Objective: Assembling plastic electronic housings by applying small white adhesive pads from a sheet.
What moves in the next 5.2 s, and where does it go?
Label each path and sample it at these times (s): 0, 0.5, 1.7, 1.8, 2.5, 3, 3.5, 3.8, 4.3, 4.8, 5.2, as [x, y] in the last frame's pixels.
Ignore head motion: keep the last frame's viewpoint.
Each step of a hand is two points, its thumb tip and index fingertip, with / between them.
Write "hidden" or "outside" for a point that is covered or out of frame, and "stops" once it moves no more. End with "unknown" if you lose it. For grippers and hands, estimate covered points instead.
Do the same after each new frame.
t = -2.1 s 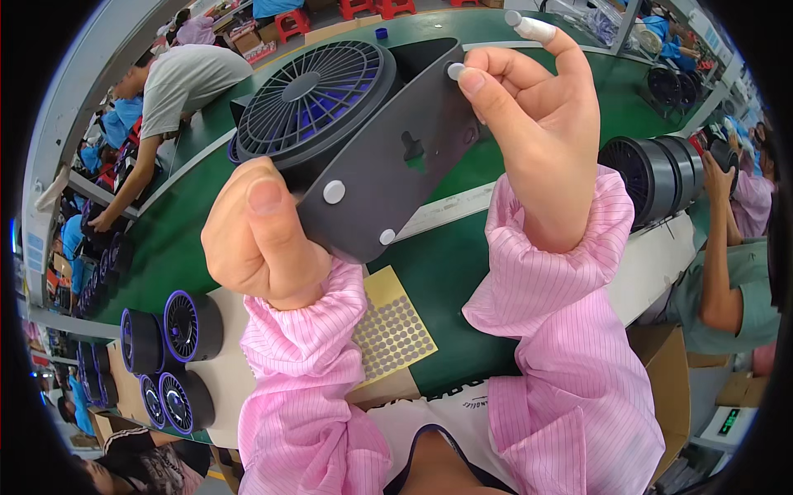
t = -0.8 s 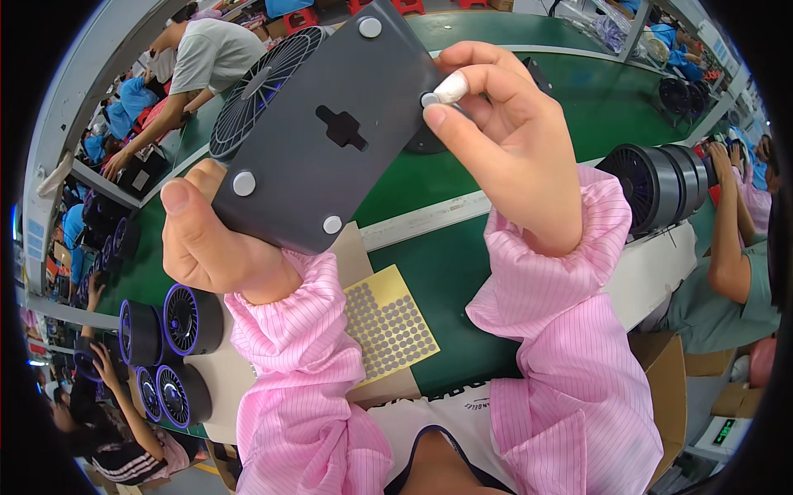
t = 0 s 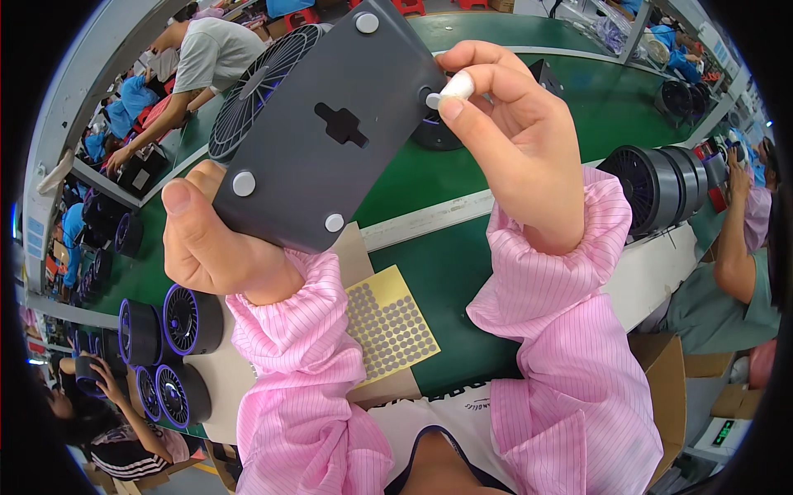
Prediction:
dark gray and purple fan with stand: [325, 124] [329, 125] [392, 164] stops
dark gray and purple fan with stand: hidden hidden [314, 104] [319, 99] [235, 111] [190, 142] [188, 174] [225, 175] [235, 178] [235, 174] [305, 138]
left hand: [169, 198]/[230, 173] [181, 185]/[241, 213] [347, 83]/[337, 83] [355, 75]/[335, 75] [146, 155]/[168, 154] [125, 192]/[137, 179] [152, 157]/[200, 147] [197, 145]/[243, 194] [209, 140]/[249, 197] [225, 132]/[259, 186] [302, 128]/[314, 177]
right hand: [449, 107]/[443, 98] [446, 106]/[446, 103] [400, 320]/[388, 307] [399, 319]/[389, 308] [393, 309]/[385, 300] [425, 210]/[421, 206] [445, 166]/[473, 37] [367, 211]/[432, 61] [371, 203]/[427, 56] [369, 192]/[418, 59] [401, 152]/[473, 37]

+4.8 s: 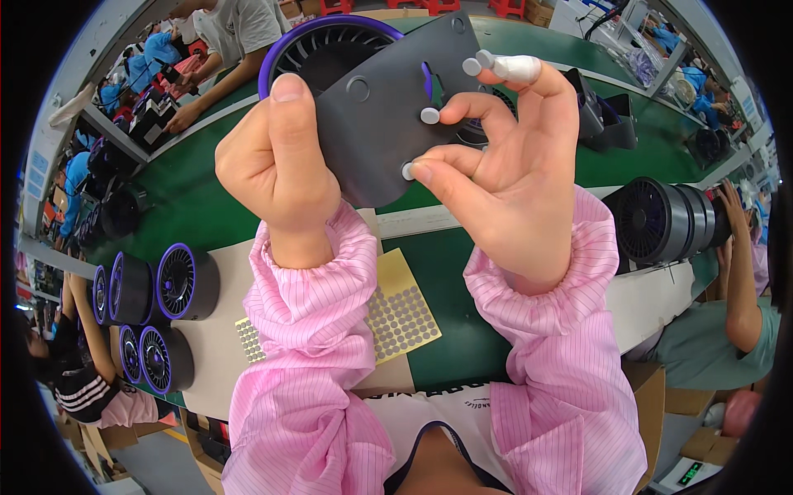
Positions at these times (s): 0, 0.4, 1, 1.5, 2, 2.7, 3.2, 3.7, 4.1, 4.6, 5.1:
dark gray and purple fan with stand: [374, 101] [401, 99] [402, 98] [411, 111] [374, 95] [377, 93] [387, 93] [420, 109] stops
left hand: [284, 81]/[304, 147] [370, 95]/[367, 148] [392, 111]/[375, 155] [362, 136]/[341, 174] [217, 134]/[277, 141] [257, 139]/[284, 170] [340, 83]/[356, 107] [351, 77]/[356, 83] [476, 176]/[449, 193] [396, 299]/[399, 281] [379, 299]/[371, 265]
right hand: [422, 174]/[497, 57] [464, 141]/[555, 51] [489, 108]/[573, 44] [553, 74]/[587, 43] [529, 102]/[537, 92] [498, 114]/[511, 83] [387, 324]/[381, 292] [410, 306]/[399, 295] [401, 285]/[392, 273] [407, 297]/[396, 285] [557, 381]/[574, 380]

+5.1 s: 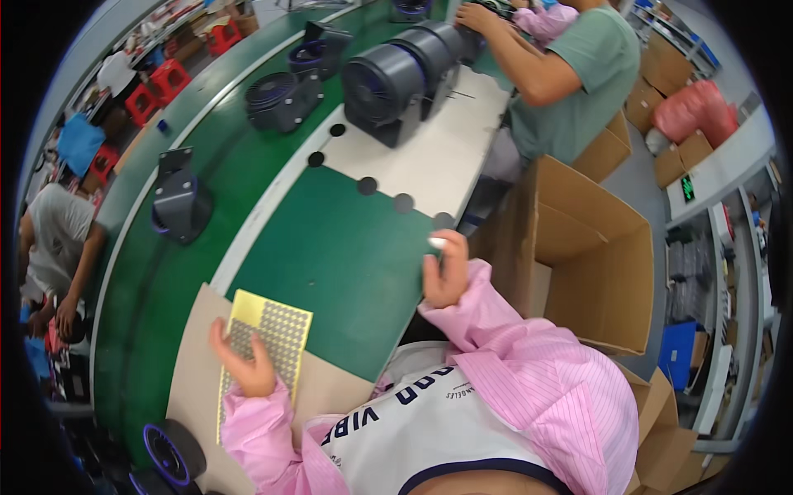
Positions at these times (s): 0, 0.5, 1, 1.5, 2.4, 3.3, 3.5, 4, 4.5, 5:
left hand: [250, 338]/[219, 321] [361, 376]/[349, 332] [366, 383]/[370, 349] [298, 367]/[249, 344] [284, 359]/[253, 331] [268, 320]/[239, 307] [271, 310]/[252, 291] [273, 313]/[249, 301] stops
right hand: [428, 257]/[434, 241] [443, 308]/[447, 306] [481, 204]/[484, 204] [486, 63]/[493, 62] [281, 308]/[271, 306] [286, 312]/[282, 307] [283, 301]/[277, 297] [284, 306]/[279, 302] stops

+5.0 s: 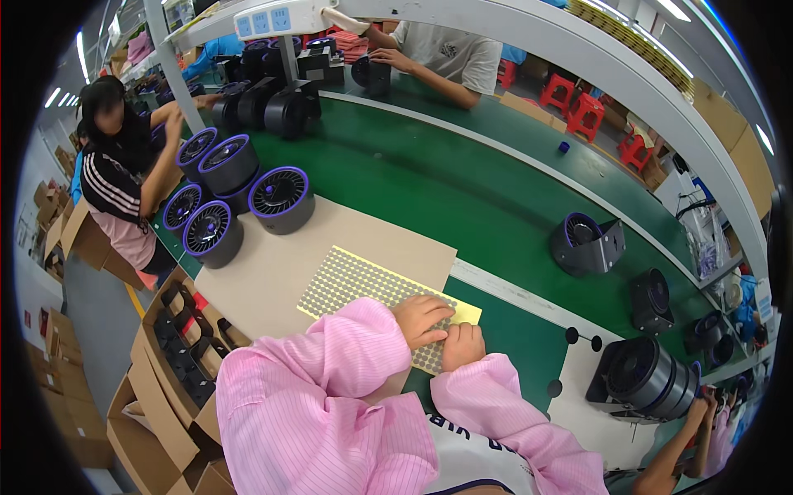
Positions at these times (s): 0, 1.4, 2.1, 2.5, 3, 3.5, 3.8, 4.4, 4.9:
dark gray and purple fan with stand: hidden [381, 135] [430, 160] [538, 213] [544, 219] [542, 220] [542, 220] [551, 227] [563, 235]
left hand: [442, 336]/[450, 312] [437, 347]/[451, 318] [391, 126]/[407, 142] [497, 188]/[486, 221] [521, 217]/[499, 239] [495, 187]/[491, 221] [497, 186]/[487, 227] [489, 194]/[479, 228] [507, 221]/[484, 245]
right hand: [447, 337]/[452, 334] [445, 338]/[449, 330] [461, 325]/[466, 322] [557, 250]/[626, 221] [550, 249]/[616, 222] [532, 278]/[597, 243] [536, 277]/[597, 242] [604, 239]/[638, 228] [606, 237]/[639, 225]

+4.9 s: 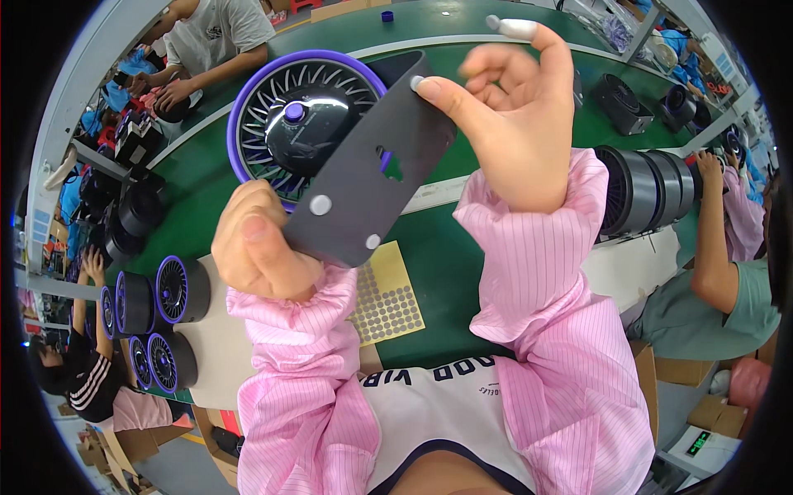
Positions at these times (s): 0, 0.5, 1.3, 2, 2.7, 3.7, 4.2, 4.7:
dark gray and purple fan with stand: [341, 151] [323, 155] [308, 124] [347, 117] [474, 92] stops
dark gray and purple fan with stand: hidden hidden hidden hidden [163, 111] [231, 129] [327, 98] [335, 130]
left hand: [247, 214]/[280, 235] [200, 227]/[261, 243] [244, 125]/[274, 139] [329, 120]/[339, 127] [338, 141]/[330, 136] [263, 106]/[238, 109] [229, 114]/[264, 120] [298, 164]/[301, 196]
right hand: [431, 88]/[479, 36] [443, 138]/[444, 127] [412, 160]/[444, 120] [396, 304]/[394, 297] [398, 303]/[393, 292] [386, 294]/[387, 291] [388, 272]/[382, 267] [368, 171]/[449, 59]

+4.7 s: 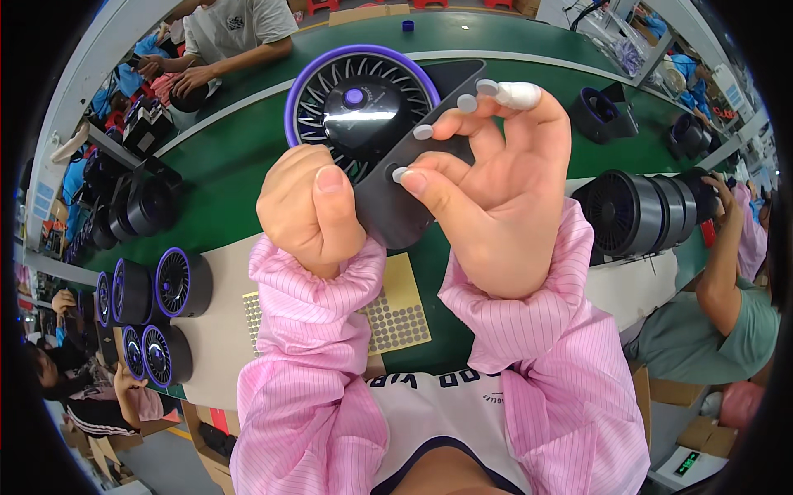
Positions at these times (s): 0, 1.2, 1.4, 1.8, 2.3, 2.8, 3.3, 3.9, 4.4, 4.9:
dark gray and purple fan with stand: [375, 136] [418, 130] [391, 131] [369, 133] [384, 132] [383, 124] [400, 122] [427, 124] stops
dark gray and purple fan with stand: hidden hidden hidden hidden hidden hidden [182, 97] [265, 114] [329, 91] [364, 102]
left hand: [335, 167]/[332, 200] [324, 187]/[325, 217] [286, 174]/[305, 204] [274, 164]/[297, 198] [246, 179]/[287, 208] [246, 167]/[290, 177] [374, 107]/[386, 124] [292, 114]/[250, 132] [328, 73]/[316, 62] [295, 87]/[319, 108]
right hand: [408, 181]/[498, 82] [493, 98]/[559, 65] [447, 173]/[513, 104] [413, 218]/[459, 140] [481, 130]/[482, 127] [492, 105]/[526, 102] [400, 332]/[394, 317] [393, 316]/[395, 313] [390, 318]/[390, 315] [413, 256]/[405, 245]

